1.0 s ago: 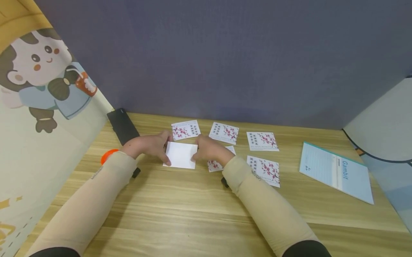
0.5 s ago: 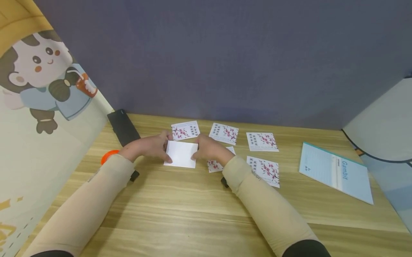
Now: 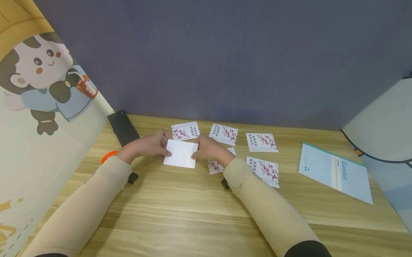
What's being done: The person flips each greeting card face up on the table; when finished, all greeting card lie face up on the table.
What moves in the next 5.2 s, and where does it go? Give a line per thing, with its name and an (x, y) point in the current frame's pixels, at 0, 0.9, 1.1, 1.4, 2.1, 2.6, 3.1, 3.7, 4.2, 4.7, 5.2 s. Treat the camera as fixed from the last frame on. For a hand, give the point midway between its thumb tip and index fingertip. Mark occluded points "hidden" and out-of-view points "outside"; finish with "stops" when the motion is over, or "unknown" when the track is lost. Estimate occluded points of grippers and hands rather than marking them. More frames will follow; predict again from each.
white greeting card with pink blossom print: (181, 153) (184, 144) (185, 142) (186, 139) (188, 129) (189, 128) (190, 131) (191, 136) (190, 138) stops
left hand: (170, 147) (174, 141) (174, 139) (175, 136) (176, 136) (176, 135) (176, 138) (177, 144) (178, 147) (177, 147) (173, 142)
right hand: (196, 151) (199, 140) (200, 138) (202, 133) (207, 126) (202, 129) stops

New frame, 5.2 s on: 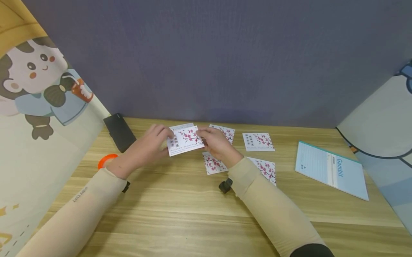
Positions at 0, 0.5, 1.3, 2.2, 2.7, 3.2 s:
white greeting card with pink blossom print: (185, 141) (184, 141) (181, 144) (175, 156) (173, 160) (173, 160)
left hand: (169, 144) (162, 130) (170, 141) (166, 152) stops
right hand: (198, 130) (196, 130) (193, 132) (188, 148) stops

